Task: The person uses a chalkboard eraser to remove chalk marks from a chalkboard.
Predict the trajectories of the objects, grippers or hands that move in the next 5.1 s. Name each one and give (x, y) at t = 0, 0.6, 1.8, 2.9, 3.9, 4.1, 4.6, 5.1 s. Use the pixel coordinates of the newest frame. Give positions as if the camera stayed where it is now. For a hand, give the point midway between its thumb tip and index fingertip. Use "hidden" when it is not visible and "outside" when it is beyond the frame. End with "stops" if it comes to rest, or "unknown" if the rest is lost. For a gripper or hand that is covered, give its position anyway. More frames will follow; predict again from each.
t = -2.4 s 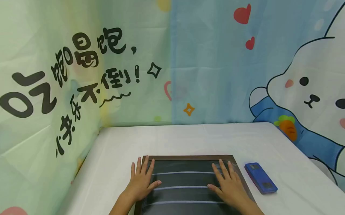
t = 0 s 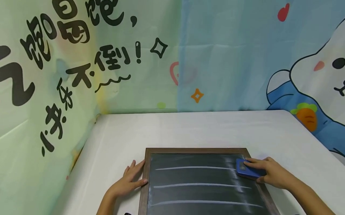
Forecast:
blue chalkboard eraser: (251, 170) (192, 168) (235, 168) (172, 170) (221, 169) (235, 170) (241, 183) (221, 182)
right hand: (255, 168) (200, 166) (239, 167) (182, 168) (227, 167) (239, 168) (245, 180) (225, 179)

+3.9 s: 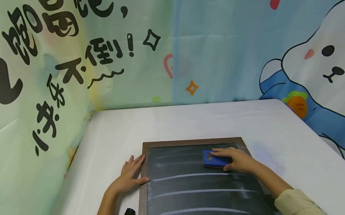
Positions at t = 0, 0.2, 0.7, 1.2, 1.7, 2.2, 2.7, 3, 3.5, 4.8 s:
blue chalkboard eraser: (217, 159) (231, 159) (237, 171) (218, 172) (163, 181) (207, 173) (238, 173) (227, 173) (164, 181) (245, 189)
right hand: (223, 157) (235, 158) (241, 169) (222, 169) (173, 178) (213, 171) (242, 171) (230, 171) (176, 178) (249, 187)

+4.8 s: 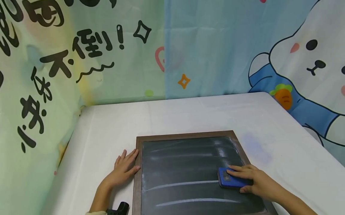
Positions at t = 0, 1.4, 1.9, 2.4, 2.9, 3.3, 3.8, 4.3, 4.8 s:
blue chalkboard eraser: (234, 178) (200, 180) (233, 179) (169, 184) (163, 185) (208, 181) (234, 181) (241, 200) (228, 199)
right hand: (238, 175) (207, 177) (236, 175) (181, 182) (175, 182) (216, 178) (240, 178) (246, 194) (232, 195)

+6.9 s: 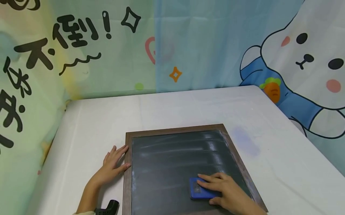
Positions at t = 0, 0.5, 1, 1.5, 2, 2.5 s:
blue chalkboard eraser: (205, 188) (150, 199) (171, 197) (230, 192) (255, 182) (253, 140)
right hand: (210, 186) (162, 195) (181, 193) (234, 188) (261, 179) (258, 138)

